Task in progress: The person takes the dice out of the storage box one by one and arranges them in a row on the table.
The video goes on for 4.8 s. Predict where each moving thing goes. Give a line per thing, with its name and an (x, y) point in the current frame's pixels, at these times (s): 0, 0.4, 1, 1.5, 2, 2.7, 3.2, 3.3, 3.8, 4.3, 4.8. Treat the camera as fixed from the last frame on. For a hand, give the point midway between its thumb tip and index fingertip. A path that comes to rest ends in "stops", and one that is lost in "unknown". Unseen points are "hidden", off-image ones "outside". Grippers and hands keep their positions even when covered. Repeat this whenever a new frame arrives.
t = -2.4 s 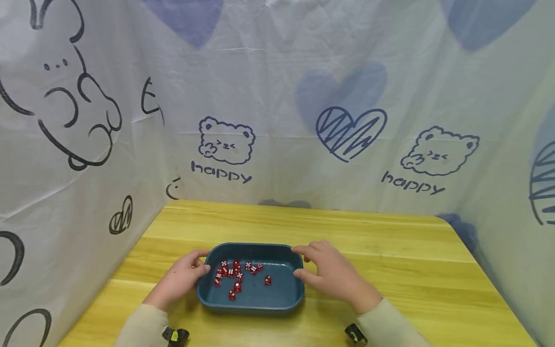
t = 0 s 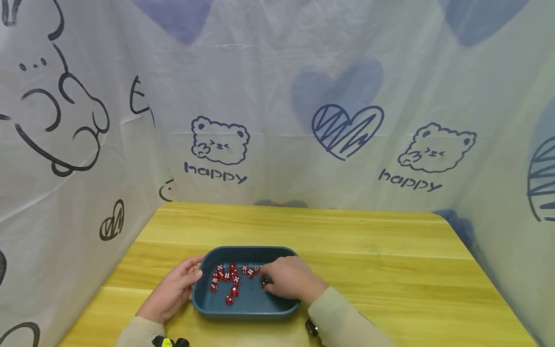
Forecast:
red die: (264, 283) (265, 283) (263, 269) (291, 259) (311, 256) (316, 265) (319, 273) stops
right hand: (261, 280) (263, 278) (259, 265) (289, 254) (308, 252) (310, 263) (313, 269) stops

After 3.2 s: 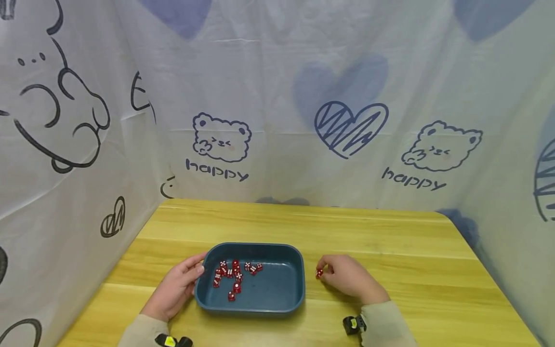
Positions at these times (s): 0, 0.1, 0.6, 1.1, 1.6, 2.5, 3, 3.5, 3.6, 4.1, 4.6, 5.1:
right hand: (315, 269) (315, 269) (314, 270) (313, 270) (314, 270) (316, 265) (307, 254) (277, 258) (271, 260) (252, 265) (245, 272) (243, 280)

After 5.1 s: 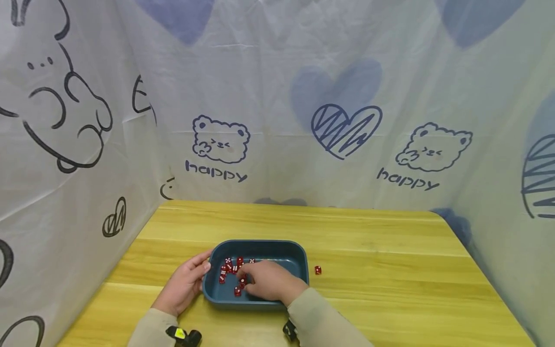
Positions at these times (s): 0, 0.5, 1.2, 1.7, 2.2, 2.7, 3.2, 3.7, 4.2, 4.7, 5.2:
red die: (243, 282) (247, 286) (247, 276) (264, 267) (286, 258) (310, 255) (322, 261) (325, 265) stops
right hand: (242, 279) (246, 282) (245, 272) (260, 262) (281, 254) (304, 251) (316, 258) (318, 262) stops

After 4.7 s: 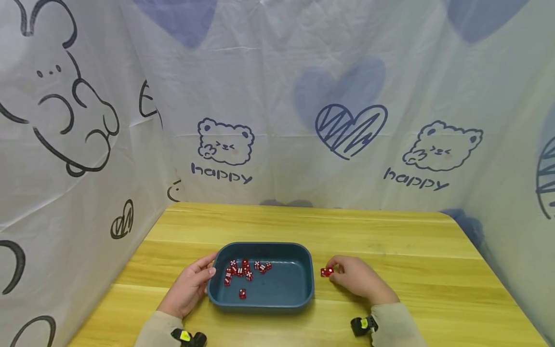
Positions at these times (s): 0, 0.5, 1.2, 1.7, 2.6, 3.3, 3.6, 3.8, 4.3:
right hand: (324, 268) (322, 265) (317, 259) (313, 257) (288, 259) (274, 262) (267, 262) (264, 262) (262, 264)

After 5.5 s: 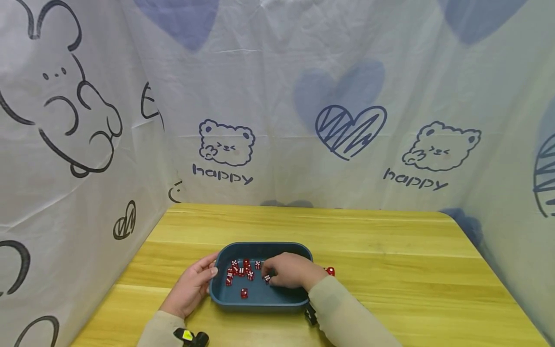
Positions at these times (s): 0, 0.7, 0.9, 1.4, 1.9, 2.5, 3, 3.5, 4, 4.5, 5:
red die: (267, 278) (265, 270) (264, 269) (266, 261) (282, 254) (300, 252) (315, 255) (332, 259) (339, 268) stops
right hand: (265, 275) (261, 266) (261, 264) (264, 256) (278, 250) (295, 248) (310, 250) (325, 255) (332, 263) (330, 267) (329, 267)

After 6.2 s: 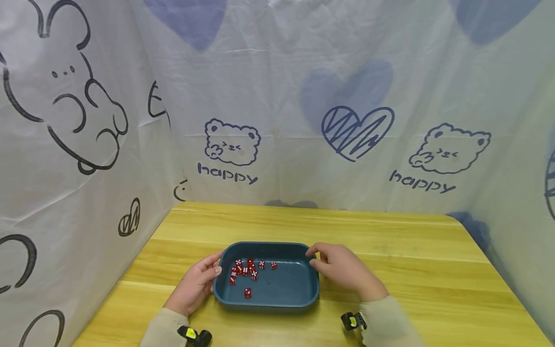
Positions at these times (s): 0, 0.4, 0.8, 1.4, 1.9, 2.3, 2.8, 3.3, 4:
red die: (248, 293) (248, 293) (248, 293) (248, 293) (248, 293) (246, 293) (251, 296) (259, 292) (293, 265)
right hand: (305, 255) (288, 259) (270, 267) (251, 279) (246, 287) (243, 291) (249, 293) (255, 290) (286, 261)

